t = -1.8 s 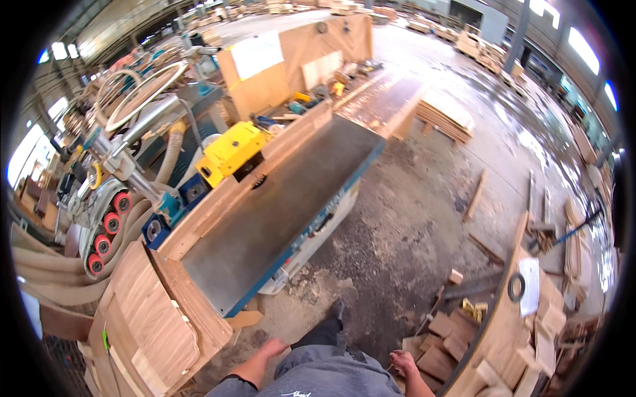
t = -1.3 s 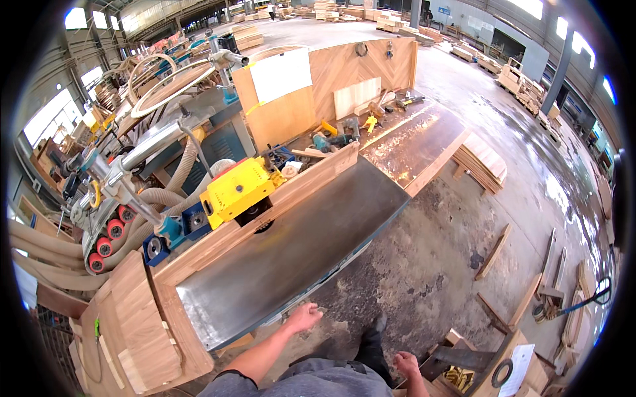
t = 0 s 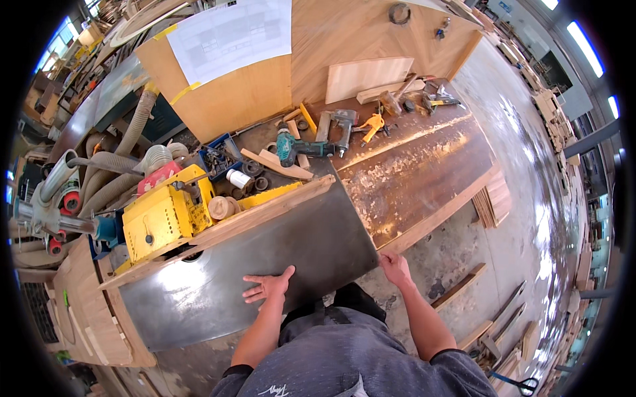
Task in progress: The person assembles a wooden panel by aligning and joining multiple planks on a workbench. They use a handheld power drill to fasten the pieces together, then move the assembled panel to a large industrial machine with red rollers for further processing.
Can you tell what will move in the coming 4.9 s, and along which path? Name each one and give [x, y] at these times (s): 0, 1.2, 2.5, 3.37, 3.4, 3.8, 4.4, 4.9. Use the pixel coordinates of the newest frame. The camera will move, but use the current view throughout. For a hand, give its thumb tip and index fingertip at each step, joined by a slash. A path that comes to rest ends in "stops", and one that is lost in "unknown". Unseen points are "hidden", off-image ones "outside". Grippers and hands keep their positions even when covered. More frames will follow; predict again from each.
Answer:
teal cordless drill: [296, 148] [280, 145] [363, 184] [331, 170] [330, 169] [354, 170] [351, 165] [349, 163]
left hand: [292, 269]/[243, 281] [296, 271]/[245, 287] [279, 190]/[288, 180] [289, 161]/[303, 159] [287, 160]/[301, 159] [245, 167]/[247, 173] [235, 154]/[238, 160] [254, 153]/[253, 155]
right hand: [384, 257]/[382, 256] [310, 157]/[298, 138] [345, 224]/[335, 204] [355, 214]/[350, 189] [356, 214]/[351, 189] [366, 207]/[361, 188] [363, 202]/[358, 179] [364, 198]/[359, 181]

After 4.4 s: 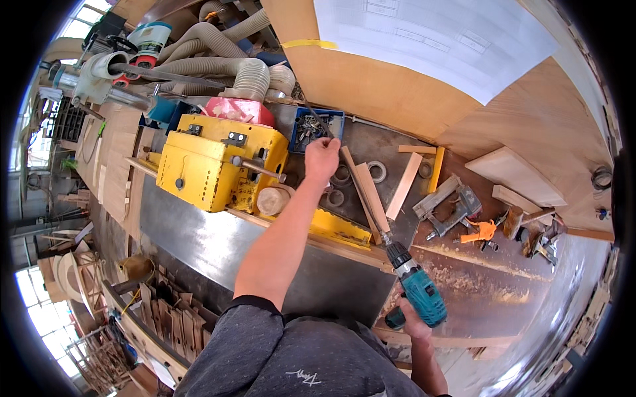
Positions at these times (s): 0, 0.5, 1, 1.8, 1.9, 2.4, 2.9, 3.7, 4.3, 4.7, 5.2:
teal cordless drill: [417, 292] [422, 288] [415, 284] [413, 279] [416, 278] [425, 284] [421, 285] [435, 324] [389, 368] [278, 376] [181, 348]
small silver drill bit: hidden hidden hidden hidden hidden hidden hidden [350, 213] [312, 339] [218, 354] hidden
long thin dark rod: [319, 120] [332, 118] [329, 126] hidden hidden hidden hidden hidden hidden hidden hidden
left hand: [336, 140]/[335, 145] [356, 155]/[354, 154] [343, 153]/[340, 148] [329, 127]/[325, 126] [327, 127]/[321, 124] [320, 125]/[314, 124] [316, 115]/[309, 121] [361, 220]/[363, 213] [294, 320]/[299, 334] [199, 339]/[210, 348] [144, 328]/[151, 337]
right hand: [398, 303]/[417, 279] [404, 299]/[417, 280] [400, 294]/[403, 283] [398, 291]/[414, 271] [400, 291]/[415, 272] [408, 296]/[423, 275] [407, 295]/[424, 276] [414, 332]/[418, 322] [368, 379]/[370, 359] [272, 388]/[270, 365] [189, 356]/[188, 349]

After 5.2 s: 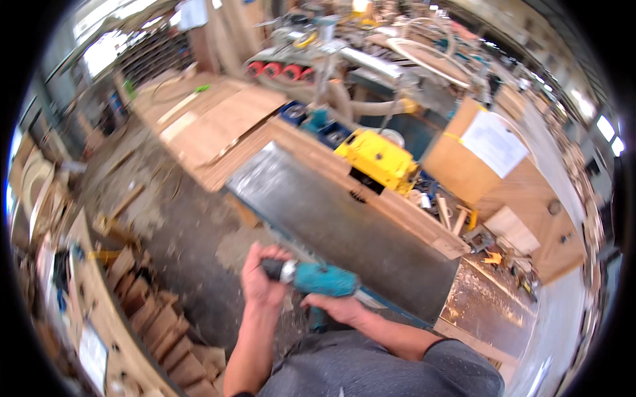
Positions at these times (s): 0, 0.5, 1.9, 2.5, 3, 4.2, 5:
teal cordless drill: [318, 279] [260, 230] [253, 171] [230, 164] [224, 158] [172, 158] [176, 140]
large wooden panel with cut corners: [225, 124] [225, 124] [225, 124] [231, 132] [226, 125] [228, 121] [211, 101]
small silver drill bit: hidden hidden [252, 148] [238, 145] [233, 143] [188, 148] [189, 132]
dark screwdriver bit: hidden hidden [242, 152] [256, 139] [256, 139] hidden hidden
left hand: [256, 243]/[266, 256] [225, 194]/[225, 200] [239, 158]/[244, 165] [184, 152]/[178, 146] [184, 141]/[179, 149] [193, 95]/[191, 96] [198, 114]/[203, 110]
right hand: [308, 299]/[305, 293] [248, 248]/[247, 240] [241, 175]/[245, 172] [220, 164]/[230, 164] [215, 160]/[224, 159] [165, 157]/[176, 159] [170, 141]/[182, 140]

